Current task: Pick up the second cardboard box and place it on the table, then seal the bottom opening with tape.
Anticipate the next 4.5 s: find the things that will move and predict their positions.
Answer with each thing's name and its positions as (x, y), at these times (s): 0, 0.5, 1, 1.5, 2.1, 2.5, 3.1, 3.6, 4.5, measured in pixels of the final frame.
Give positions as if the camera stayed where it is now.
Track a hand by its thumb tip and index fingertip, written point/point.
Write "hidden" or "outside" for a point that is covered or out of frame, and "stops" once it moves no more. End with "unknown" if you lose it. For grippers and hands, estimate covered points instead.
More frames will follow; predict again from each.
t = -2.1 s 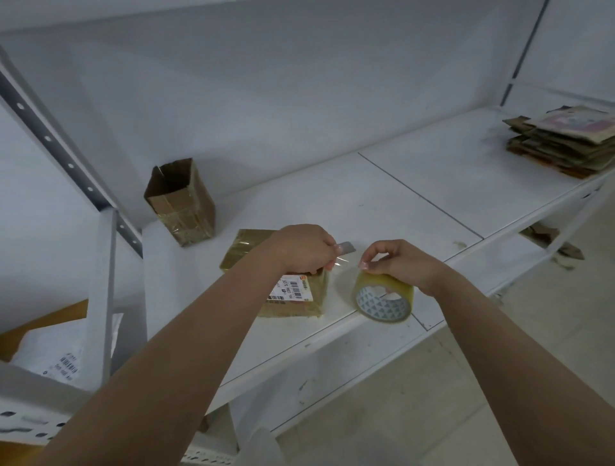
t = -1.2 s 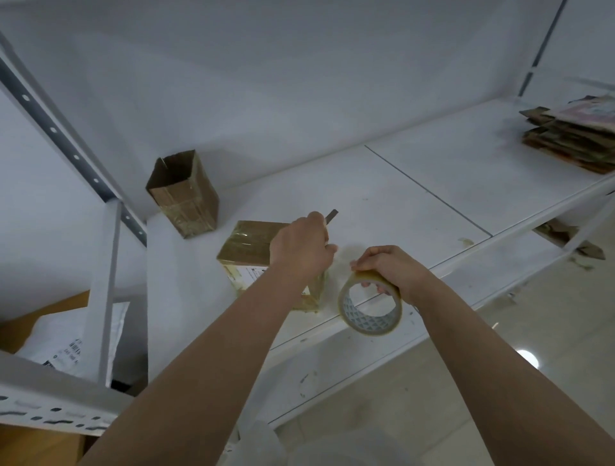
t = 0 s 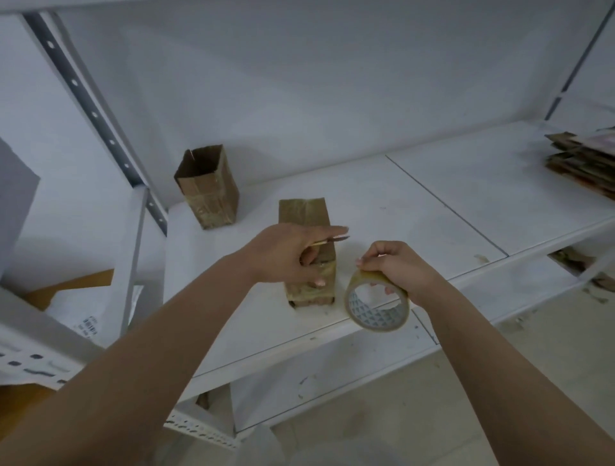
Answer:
roll of yellowish clear tape: (377, 301) (377, 280) (348, 245) (403, 265) (377, 285) (363, 293) (347, 301) (342, 303) (366, 326)
yellow utility knife: (322, 243) (323, 221) (280, 203) (235, 246) (254, 265) (270, 271) (223, 248) (330, 218) (332, 249)
left hand: (329, 277)/(348, 225) (360, 225)/(333, 253) (308, 206)/(299, 229) (256, 239)/(257, 265) (271, 258)/(271, 283) (281, 261)/(283, 291) (241, 237)/(242, 256) (331, 217)/(326, 249) (330, 248)/(314, 270)
right hand: (355, 263)/(361, 265) (350, 235)/(355, 239) (356, 216)/(340, 208) (368, 229)/(385, 235) (349, 256)/(362, 258) (337, 262)/(348, 264) (324, 262)/(335, 271) (331, 281)/(330, 269) (340, 288)/(343, 293)

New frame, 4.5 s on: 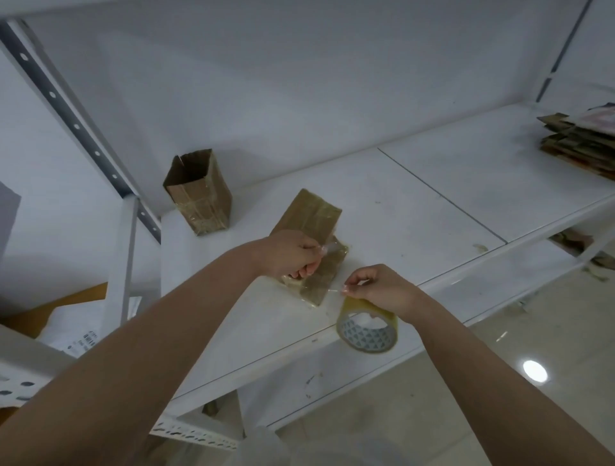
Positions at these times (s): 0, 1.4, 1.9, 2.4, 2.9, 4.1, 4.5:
small cardboard box with shipping labels: (307, 245) (293, 237) (295, 238) (288, 239) (301, 246) (294, 245) (296, 244)
roll of yellowish clear tape: (367, 325) (345, 313) (351, 314) (367, 316) (363, 270) (362, 256) (364, 263)
yellow utility knife: (328, 249) hidden hidden (290, 241) (296, 232) (283, 234) (281, 206)
left hand: (325, 248)/(310, 272) (305, 272)/(298, 270) (305, 254)/(289, 276) (300, 261)/(283, 244) (299, 250)/(294, 204) (283, 248)/(303, 222) (295, 198)/(299, 220)
right hand: (338, 288)/(342, 292) (328, 274)/(328, 280) (336, 277)/(335, 281) (351, 282)/(351, 287) (359, 231)/(358, 237) (358, 216)/(358, 221) (345, 220)/(348, 226)

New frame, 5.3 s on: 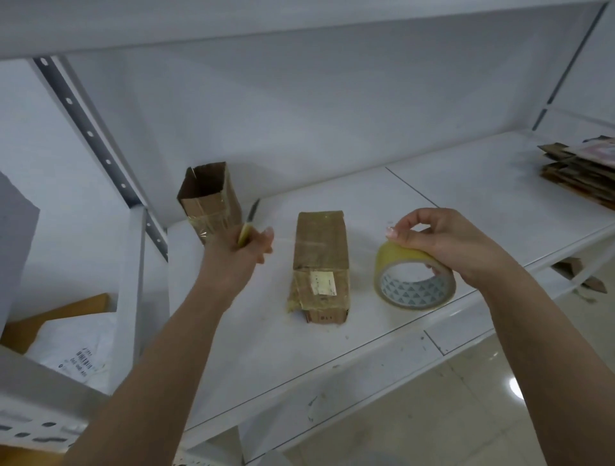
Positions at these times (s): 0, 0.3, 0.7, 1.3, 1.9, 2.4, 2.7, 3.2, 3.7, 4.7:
small cardboard box with shipping labels: (320, 266) (320, 266) (320, 266) (327, 265) (322, 263) (344, 279) (348, 282) (356, 282) stops
roll of yellowish clear tape: (414, 276) (408, 284) (396, 292) (379, 306) (376, 303) (396, 325) (421, 358) (425, 355) (421, 367) (444, 314)
yellow utility knife: (247, 228) (237, 252) (245, 256) (287, 284) (352, 205) (376, 243) (384, 247) (399, 300) (416, 286) (423, 249)
left hand: (270, 224)/(270, 244) (256, 245)/(260, 269) (262, 253)/(265, 276) (298, 278)/(299, 311) (355, 209)/(348, 242) (371, 245)/(359, 276) (377, 247)/(364, 274) (396, 297)/(360, 305) (406, 282)/(372, 298) (440, 259)/(409, 272)
right hand: (384, 230)/(390, 236) (364, 243)/(385, 248) (359, 252)/(378, 258) (354, 262)/(365, 275) (364, 271)/(357, 269) (378, 294)/(375, 289) (386, 317)/(393, 316) (400, 314)/(406, 323) (400, 321)/(409, 330) (423, 267)/(434, 282)

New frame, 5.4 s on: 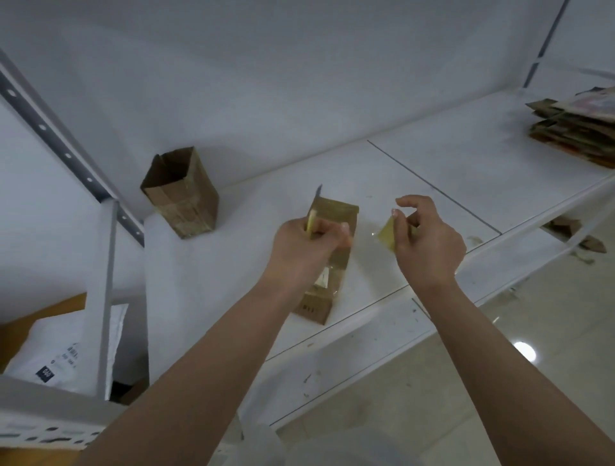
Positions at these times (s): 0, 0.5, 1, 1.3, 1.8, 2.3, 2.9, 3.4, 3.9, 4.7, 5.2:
small cardboard box with shipping labels: (327, 259) (327, 259) (319, 252) (312, 236) (295, 230) (282, 270) (282, 267) (271, 257) (280, 271) (257, 249) (281, 227)
roll of yellowish clear tape: (392, 233) (389, 257) (329, 266) stops
yellow utility knife: (312, 216) (224, 296) (158, 311) stops
left hand: (344, 224)/(347, 234) (223, 315)/(222, 306) (318, 254)/(311, 241) (310, 244)/(297, 220) (282, 214)/(265, 190) (242, 188)/(259, 170) (259, 204)/(272, 202) (231, 201)/(245, 197) (244, 206)/(261, 202) (168, 202)/(220, 193) (197, 203)/(221, 199)
right hand: (400, 207)/(403, 199) (387, 263)/(388, 252) (324, 251)/(340, 231) (314, 244)/(342, 213) (298, 220)/(321, 191) (300, 220)/(299, 214) (277, 213)/(297, 204) (324, 182)/(297, 197) (294, 196)/(299, 191) (317, 211)/(306, 231) (317, 224)/(336, 218)

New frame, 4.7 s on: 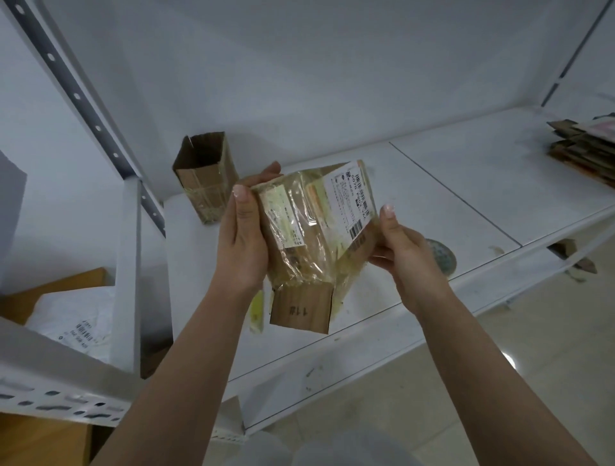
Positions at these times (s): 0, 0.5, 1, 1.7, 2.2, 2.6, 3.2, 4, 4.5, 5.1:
small cardboard box with shipping labels: (312, 240) (333, 221) (329, 227) (345, 216) (343, 202) (349, 208) (351, 224) (343, 238) (357, 242) (349, 245)
left hand: (240, 185)/(279, 181) (256, 189)/(276, 187) (280, 211)/(274, 198) (344, 218)/(328, 188) (338, 227)/(313, 184) (364, 203)/(323, 188) (323, 190)/(321, 171) (319, 197)/(326, 192) (329, 195)/(336, 190) (313, 198)/(324, 196)
right hand: (377, 209)/(355, 227) (372, 221)/(383, 217) (388, 215)/(384, 209) (345, 218)/(367, 216) (378, 183)/(377, 194) (360, 196)/(381, 200) (382, 192)/(386, 204) (375, 204)/(371, 208) (402, 195)/(377, 181) (416, 193)/(362, 194)

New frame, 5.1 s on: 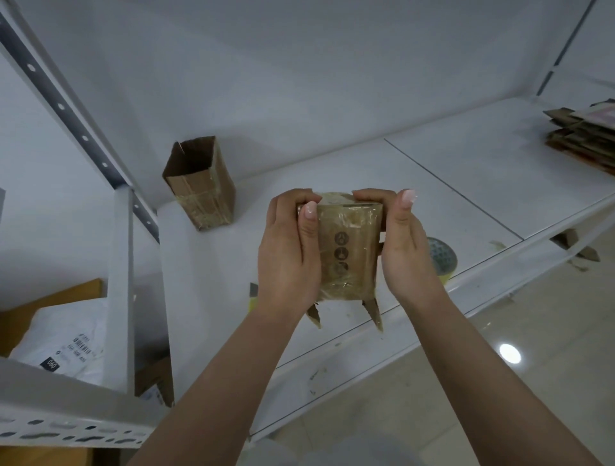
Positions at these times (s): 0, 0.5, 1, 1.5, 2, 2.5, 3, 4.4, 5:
small cardboard box with shipping labels: (344, 250) (332, 254) (287, 221) (321, 238) (319, 248) (305, 212) (276, 187) (253, 178) (253, 178)
left hand: (303, 203)/(316, 199) (293, 203)/(304, 204) (234, 169)/(259, 182) (325, 220)/(279, 161) (277, 189)/(272, 175) (297, 245)/(273, 257) (251, 185)/(246, 199) (216, 165)/(219, 158) (407, 220)/(408, 208)
right hand: (411, 193)/(356, 195) (362, 208)/(349, 199) (338, 281)/(327, 228) (335, 226)/(346, 232) (336, 236)/(347, 235) (319, 206)/(334, 203) (301, 185)/(302, 192) (302, 173)/(299, 165) (471, 228)/(474, 220)

